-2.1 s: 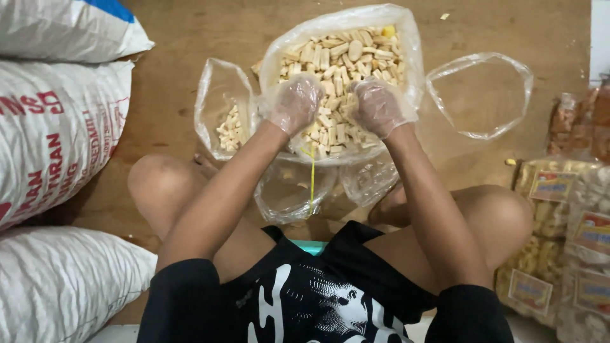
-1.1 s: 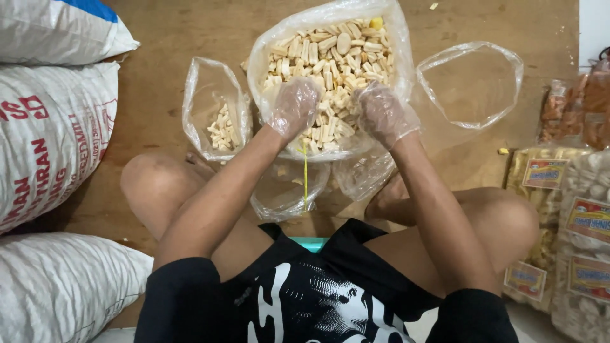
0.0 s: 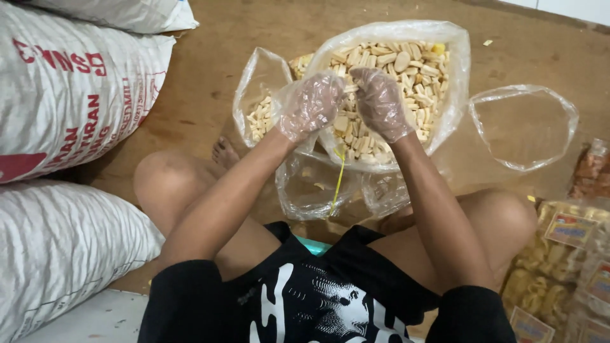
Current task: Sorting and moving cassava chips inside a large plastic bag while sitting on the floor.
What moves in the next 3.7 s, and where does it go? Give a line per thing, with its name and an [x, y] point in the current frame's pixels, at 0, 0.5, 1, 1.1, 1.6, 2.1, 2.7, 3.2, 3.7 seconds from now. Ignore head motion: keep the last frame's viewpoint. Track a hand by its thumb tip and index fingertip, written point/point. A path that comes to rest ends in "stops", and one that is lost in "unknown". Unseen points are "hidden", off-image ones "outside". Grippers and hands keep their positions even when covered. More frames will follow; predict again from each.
handful of pale cassava chips: [347, 90] [285, 83] [271, 119] [271, 119] hidden hidden hidden hidden hidden
left hand: [348, 89]/[338, 93] [285, 88]/[275, 89] [249, 91]/[251, 96] [254, 92]/[257, 95] [289, 84]/[291, 79] [347, 99]/[350, 92] [377, 100]/[378, 98] [379, 102]/[376, 106] [378, 105]/[374, 105]
right hand: [358, 90]/[349, 74] [308, 92]/[304, 77] [288, 106]/[285, 70] [294, 94]/[288, 69] [325, 83]/[323, 71] [376, 107]/[374, 87] [397, 128]/[398, 98] [394, 121]/[398, 109] [383, 108]/[390, 106]

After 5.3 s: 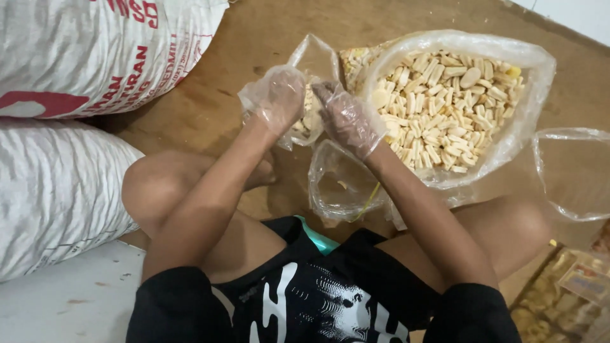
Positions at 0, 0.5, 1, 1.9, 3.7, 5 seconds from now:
left hand: [278, 78]/[280, 75] [347, 86]/[347, 72] [330, 31]/[341, 17] [346, 81]/[342, 87] [416, 71]/[419, 62] [413, 96]/[406, 79]
right hand: [322, 109]/[314, 86] [372, 77]/[373, 69] [435, 89]/[440, 80] [451, 95]/[454, 93] [469, 94]/[461, 65] [438, 101]/[444, 86]

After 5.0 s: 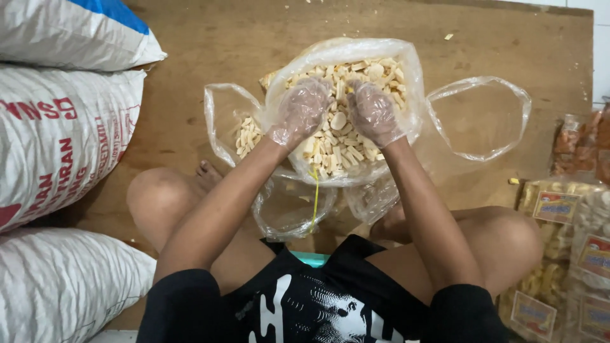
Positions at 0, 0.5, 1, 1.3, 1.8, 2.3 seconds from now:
handful of pale cassava chips: [339, 95] [326, 107] [271, 113] [242, 136] hidden hidden
left hand: [325, 101]/[314, 88] [293, 89]/[287, 82] [252, 125]/[245, 119] [215, 114]/[216, 124] [266, 107]/[263, 103] [329, 98]/[323, 87]
right hand: [349, 99]/[349, 84] [322, 101]/[324, 94] [284, 115]/[289, 113] [253, 137]/[244, 116] [295, 109]/[291, 95] [356, 122]/[354, 102]

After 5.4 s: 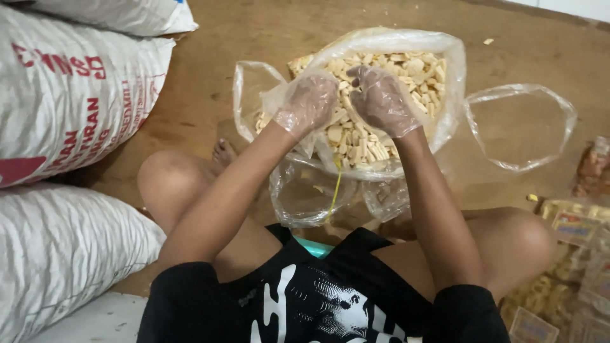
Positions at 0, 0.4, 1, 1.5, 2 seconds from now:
handful of pale cassava chips: hidden [365, 100] [362, 95] [363, 86] [322, 82]
left hand: [329, 95]/[329, 93] [362, 87]/[353, 84] [354, 85]/[357, 80] [356, 77]/[356, 79] [315, 83]/[320, 84]
right hand: [357, 94]/[351, 77] [360, 126]/[366, 87] [357, 109]/[361, 95] [364, 101]/[363, 90] [325, 94]/[330, 90]

